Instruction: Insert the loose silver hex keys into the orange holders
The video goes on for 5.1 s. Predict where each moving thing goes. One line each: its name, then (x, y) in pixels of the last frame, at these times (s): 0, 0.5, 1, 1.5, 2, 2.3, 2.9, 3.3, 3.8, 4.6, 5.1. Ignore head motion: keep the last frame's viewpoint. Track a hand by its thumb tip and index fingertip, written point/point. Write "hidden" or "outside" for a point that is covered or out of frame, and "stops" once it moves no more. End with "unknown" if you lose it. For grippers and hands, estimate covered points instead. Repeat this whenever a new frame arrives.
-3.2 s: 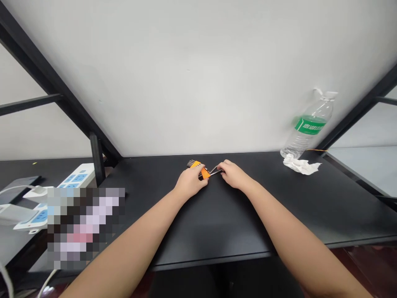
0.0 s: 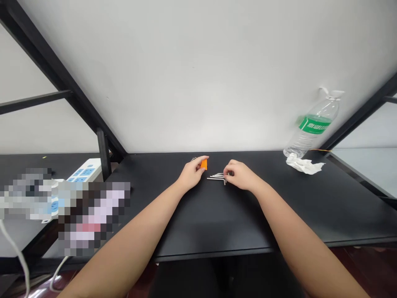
orange hex key holder: (204, 164) (204, 164) (205, 164) (208, 166) (209, 168) (207, 166) (208, 165) (209, 166) (212, 169) (209, 168) (207, 166)
large silver hex key: (216, 180) (215, 176) (214, 173) (216, 171) (214, 174) (211, 172) (214, 170) (214, 172) (217, 176) (215, 173) (214, 171)
silver hex key: hidden hidden hidden hidden hidden hidden (219, 179) (218, 168) (216, 172) (215, 169) hidden
left hand: (203, 169)/(208, 158) (204, 166)/(208, 157) (205, 165)/(208, 157) (209, 167)/(210, 160) (212, 168)/(211, 163) (210, 164)/(208, 161) (212, 166)/(209, 164) (213, 168)/(210, 165) (216, 172)/(213, 170) (214, 167)/(209, 166) (213, 167)/(207, 165)
right hand: (227, 176)/(225, 177) (225, 180)/(222, 179) (224, 176)/(222, 177) (223, 171)/(221, 173) (220, 173)/(221, 175) (226, 175)/(224, 176) (228, 179)/(227, 180) (226, 170)/(224, 172) (219, 174)/(215, 173) (226, 171)/(223, 175) (227, 173)/(224, 174)

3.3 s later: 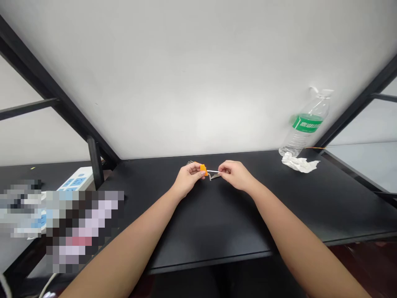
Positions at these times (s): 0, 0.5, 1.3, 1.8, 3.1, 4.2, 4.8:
left hand: (208, 172)/(205, 169) (211, 176)/(208, 174) (208, 171)/(204, 170) (208, 171)/(202, 169) (212, 179)/(208, 176) (212, 179)/(208, 176) (211, 175)/(207, 175)
right hand: (221, 173)/(220, 175) (214, 177)/(211, 177) (222, 174)/(219, 178) (223, 176)/(220, 177) (220, 174)/(216, 178) (226, 183)/(226, 183) (223, 175)/(218, 176)

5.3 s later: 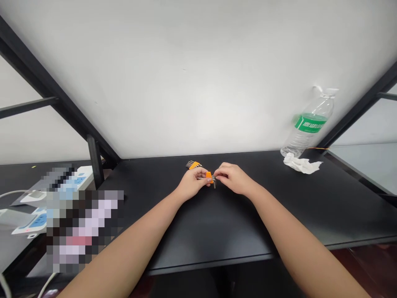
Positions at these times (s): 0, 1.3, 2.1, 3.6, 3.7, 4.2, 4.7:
right hand: (220, 176)/(214, 178) (220, 174)/(218, 171) (218, 174)/(215, 177) (218, 174)/(214, 177) (218, 173)/(214, 177) (218, 181)/(211, 179) (224, 175)/(221, 176)

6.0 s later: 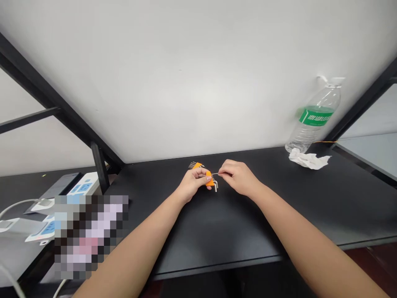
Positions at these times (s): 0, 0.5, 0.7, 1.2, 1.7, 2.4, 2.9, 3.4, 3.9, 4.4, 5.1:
right hand: (223, 172)/(220, 178) (223, 172)/(219, 176) (222, 173)/(218, 178) (223, 173)/(220, 178) (216, 178)/(214, 178) (226, 172)/(224, 174) (224, 175)/(222, 178) (225, 173)/(223, 177) (225, 174)/(224, 180) (220, 179)/(219, 185) (212, 176)/(215, 180)

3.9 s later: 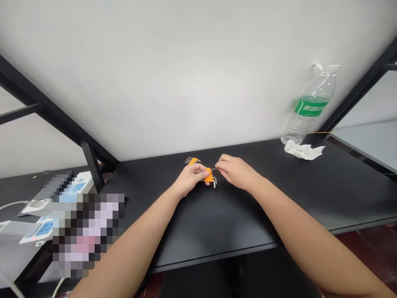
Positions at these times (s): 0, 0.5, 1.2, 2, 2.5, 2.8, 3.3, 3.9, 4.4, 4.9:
orange hex key holder: (209, 175) (211, 178) (208, 177) (217, 171) (229, 162) (236, 157) stops
orange hex key holder: (193, 161) (193, 161) (193, 161) (194, 162) (195, 167) (200, 169) (200, 172) (204, 175) (200, 174) (202, 173)
large silver hex key: hidden hidden hidden hidden hidden (207, 172) (215, 172) (212, 179) (209, 186) (209, 186)
left hand: (212, 173)/(210, 174) (213, 175)/(211, 175) (211, 173)/(208, 175) (195, 168)/(199, 156) (194, 169)/(199, 166) (202, 171)/(205, 174) (204, 175)/(205, 177) (206, 178)/(204, 181) (203, 177)/(204, 179) (206, 173)/(205, 176)
right hand: (221, 168)/(221, 174) (216, 174)/(215, 179) (208, 171)/(211, 175) (218, 166)/(217, 169) (224, 164)/(223, 165) (215, 172)/(211, 170) (227, 171)/(226, 170) (216, 181)/(211, 175) (227, 174)/(225, 171) (218, 176)/(216, 174)

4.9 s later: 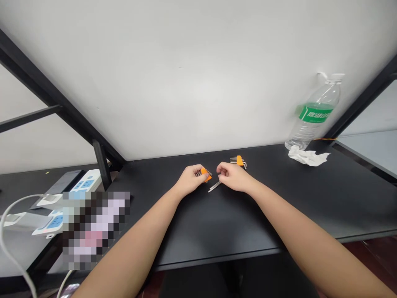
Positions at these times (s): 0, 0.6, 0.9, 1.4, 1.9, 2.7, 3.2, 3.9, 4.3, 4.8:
left hand: (209, 175)/(208, 178) (207, 175)/(207, 178) (207, 175)/(207, 177) (211, 179)/(209, 182) (208, 177)/(208, 179) (211, 180)/(209, 183) (212, 181)/(209, 184) (207, 178)/(207, 180) (209, 180)/(207, 182) (210, 184)/(206, 185)

